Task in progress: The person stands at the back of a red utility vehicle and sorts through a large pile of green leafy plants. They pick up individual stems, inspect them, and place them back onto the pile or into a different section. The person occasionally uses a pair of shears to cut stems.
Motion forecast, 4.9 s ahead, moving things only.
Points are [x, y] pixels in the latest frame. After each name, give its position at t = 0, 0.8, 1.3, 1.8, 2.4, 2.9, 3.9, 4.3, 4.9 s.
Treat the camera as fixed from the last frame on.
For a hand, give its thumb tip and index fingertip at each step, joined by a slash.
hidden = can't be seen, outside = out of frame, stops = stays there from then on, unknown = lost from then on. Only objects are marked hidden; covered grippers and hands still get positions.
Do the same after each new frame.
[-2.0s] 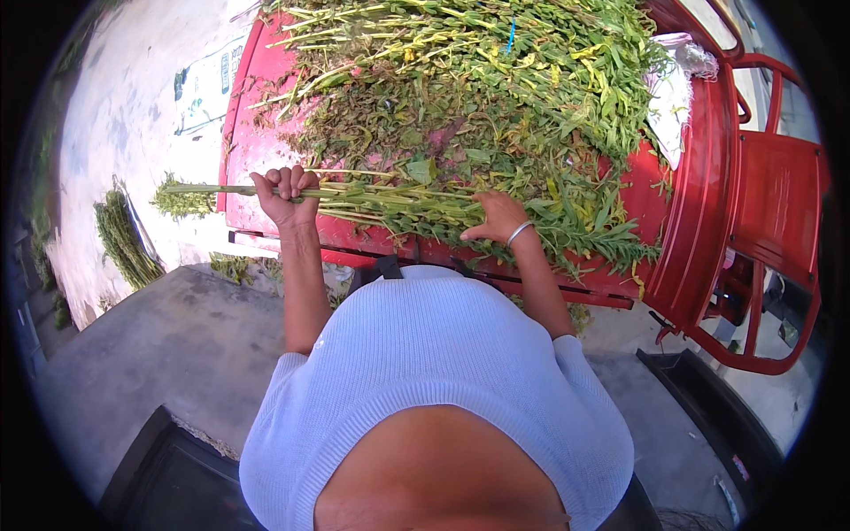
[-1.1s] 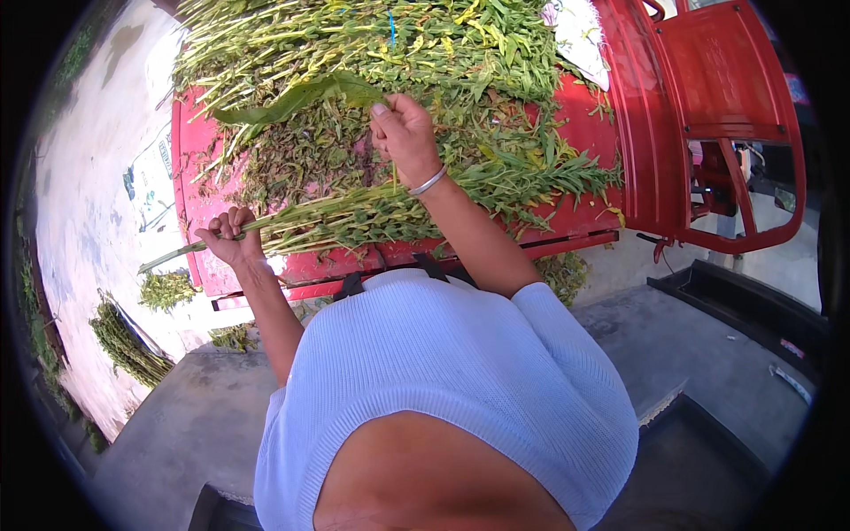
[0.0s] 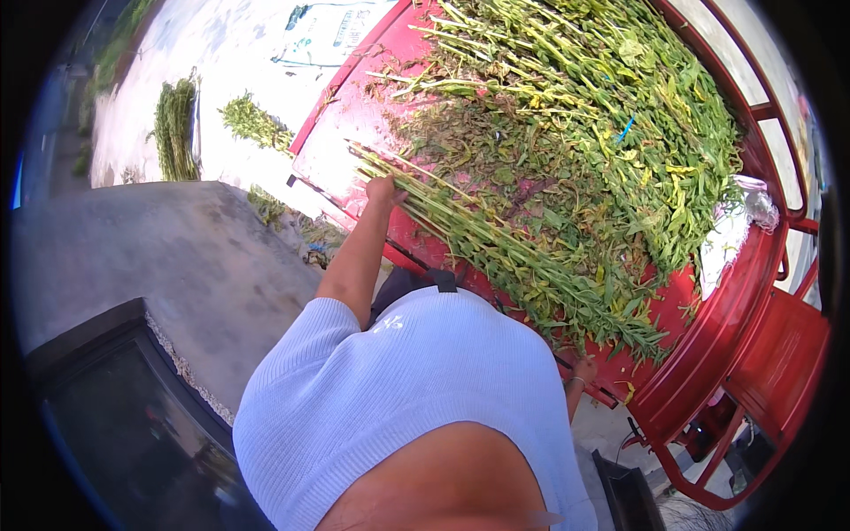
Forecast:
thick bunch of green sesame stalks: hidden [564, 106] [552, 107] [547, 119] [538, 126] [565, 148] [640, 277] [609, 289] [599, 299]
left hand: [390, 173]/[391, 176] [429, 145]/[420, 145] [488, 70]/[490, 80] [479, 91]/[484, 90] [470, 79]/[474, 79] [486, 108]/[488, 95] [513, 251]/[517, 214] [534, 265]/[547, 241] [523, 289]/[532, 274]
right hand: [581, 354]/[579, 358] [598, 112]/[613, 83] [580, 143]/[584, 113] [589, 75]/[601, 45] [581, 133]/[590, 109] [585, 180]/[601, 148] [673, 319]/[665, 283] [616, 299]/[624, 293] [610, 282]/[622, 273]

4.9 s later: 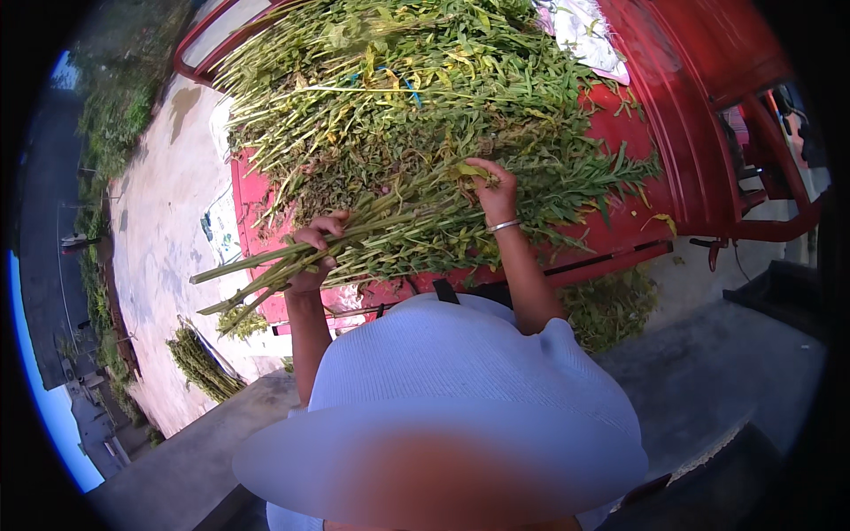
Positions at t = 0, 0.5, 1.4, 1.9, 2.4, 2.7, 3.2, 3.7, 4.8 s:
thick bunch of green sesame stalks: [418, 204] [431, 210] [421, 208] [433, 205] [427, 206] [437, 202] [432, 200] [423, 214] [423, 204]
handful of yellow-green leaves: hidden hidden hidden hidden hidden hidden hidden [472, 170] [470, 240]
left hand: [335, 264]/[324, 251] [344, 268]/[329, 253] [347, 274]/[336, 260] [349, 274]/[338, 259] [349, 279]/[338, 265] [344, 275]/[336, 264] [352, 278]/[340, 265] [355, 278]/[350, 270] [346, 258]/[336, 243]
right hand: [475, 175]/[471, 158] [502, 191]/[501, 189] [478, 192]/[473, 179] [494, 157]/[503, 162] [509, 150]/[514, 152] [546, 150]/[554, 142] [537, 141]/[548, 137] [466, 181]/[476, 158] [482, 233]/[492, 238]

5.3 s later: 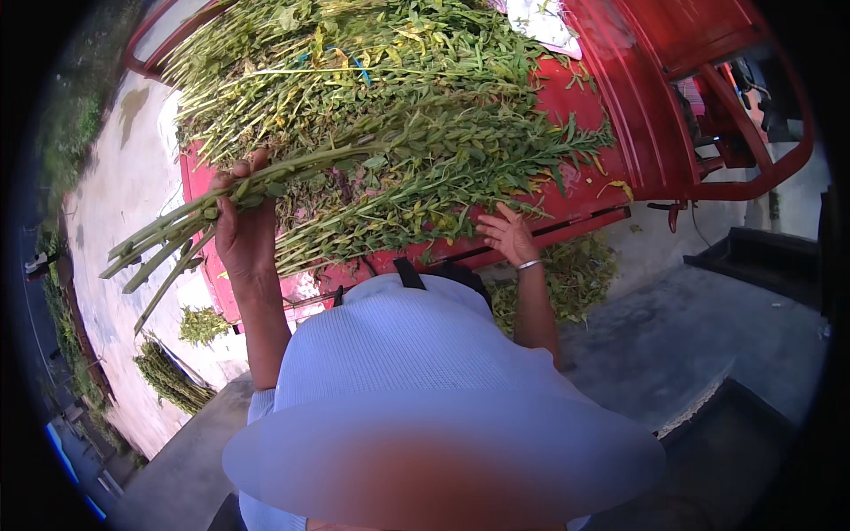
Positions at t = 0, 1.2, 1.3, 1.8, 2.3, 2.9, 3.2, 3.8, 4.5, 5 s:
thick bunch of green sesame stalks: [361, 146] [351, 228] [350, 225] [343, 216] [343, 216] hidden hidden hidden hidden hidden
bunch of yellow-podded sesame stalks: hidden hidden hidden [328, 71] [337, 71] [331, 181] [321, 184] [290, 148] [301, 163] [279, 151]
blue string: [361, 69] [361, 69] [361, 69] [361, 69] [361, 69] [361, 69] [361, 69] [361, 69] [371, 72] [378, 75]
left hand: [220, 202]/[223, 180] [277, 253]/[279, 253] [279, 251]/[279, 254] [299, 261]/[278, 268] [299, 274]/[287, 273] [262, 197]/[276, 188] [250, 216]/[257, 203] [228, 207]/[242, 196] [239, 216]/[253, 204] [220, 202]/[211, 195]
right hand: [521, 219]/[503, 205] [453, 215]/[467, 225] [453, 216]/[469, 225] [455, 228]/[473, 216] [388, 84]/[389, 61] [369, 174]/[364, 168] [312, 98]/[300, 81] [334, 122]/[324, 113] [311, 99]/[307, 92] [316, 100]/[309, 92]

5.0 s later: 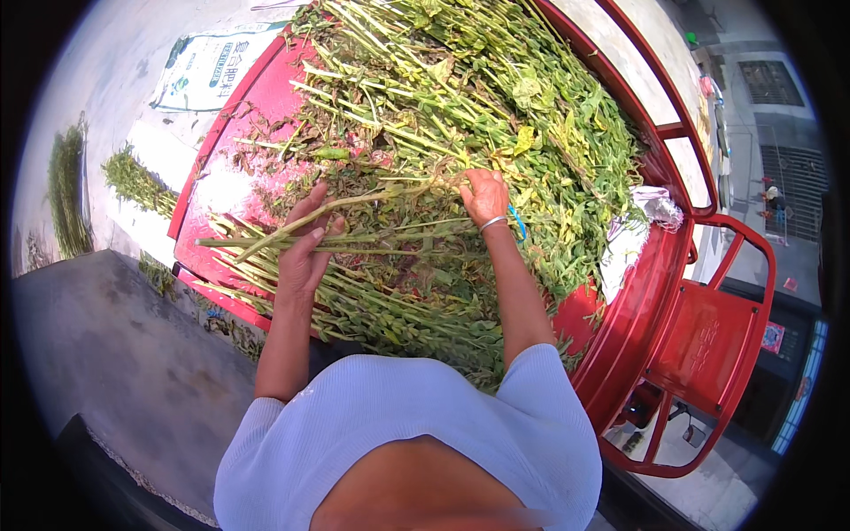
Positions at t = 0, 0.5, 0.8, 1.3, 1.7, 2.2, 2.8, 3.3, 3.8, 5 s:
bunch of yellow-podded sesame stalks: [412, 228] [442, 261] [455, 243] [420, 215] [428, 225] [446, 273] [457, 356] [443, 323] [477, 284] [456, 291]
blue string: [517, 222] [527, 230] [586, 377] [547, 317] [510, 267] [557, 316] hidden hidden [529, 374] [523, 371]
left hand: [318, 228]/[309, 200] [232, 233]/[243, 226] [292, 190]/[308, 193] [324, 178]/[341, 184] [319, 182]/[344, 174] [363, 233]/[382, 200] [405, 366]/[401, 352] [402, 313]/[401, 296] [400, 251]/[423, 248] [344, 286]/[357, 297]
right hand: [462, 189]/[466, 176] [509, 278]/[529, 266] [532, 264]/[552, 251] [470, 140]/[481, 117] [496, 208]/[509, 195] [504, 305]/[511, 298] [487, 334]/[497, 300] [569, 382]/[560, 368] [493, 406]/[506, 400] [514, 319]/[510, 320]

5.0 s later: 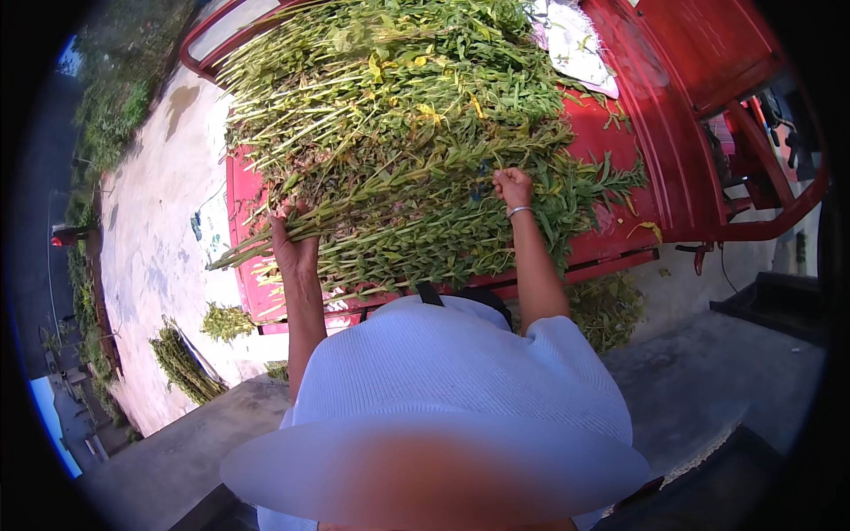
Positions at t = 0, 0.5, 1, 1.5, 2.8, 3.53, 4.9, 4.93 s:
bunch of yellow-podded sesame stalks: [405, 183] [406, 182] [409, 182] [405, 180] [411, 190] [410, 229] [381, 220] [384, 221]
blue string: [481, 186] [484, 181] [469, 189] [490, 170] [603, 236] hidden hidden hidden
left hand: [269, 217]/[280, 218] [262, 218]/[275, 216] [264, 218]/[275, 217] [259, 215]/[273, 210] [270, 237]/[279, 238] [288, 268]/[298, 262] [301, 239]/[310, 255] [302, 239]/[310, 255]
right hand: [499, 169]/[498, 174] [526, 172]/[526, 174] [533, 182]/[529, 183] [496, 174]/[491, 184] [583, 267]/[601, 258] [561, 194]/[524, 175] [441, 199]/[442, 178] [429, 202]/[428, 181]

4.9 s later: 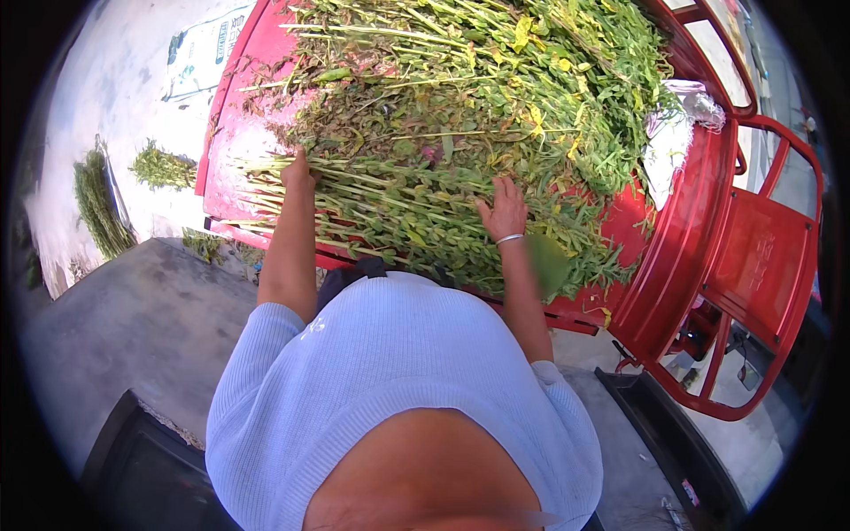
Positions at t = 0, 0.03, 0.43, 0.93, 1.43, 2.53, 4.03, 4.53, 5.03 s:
small bunch of leafy sesame stalks: hidden hidden hidden [465, 52] [450, 107] [462, 83] [487, 139] [486, 146] [487, 148]
left hand: [307, 142]/[304, 161] [307, 142]/[305, 161] [355, 194]/[341, 177] [344, 191]/[337, 185] [391, 111]/[385, 96] [409, 30]/[419, 36] [379, 99]/[393, 124] [372, 104]/[388, 129] [372, 108]/[389, 136]
right hand: [490, 207]/[503, 188] [476, 201]/[488, 179] [459, 207]/[464, 185] [471, 64]/[481, 45] [472, 108]/[470, 96] [464, 132]/[467, 111] [554, 134]/[556, 127] [519, 170]/[561, 150] [535, 176]/[538, 175]

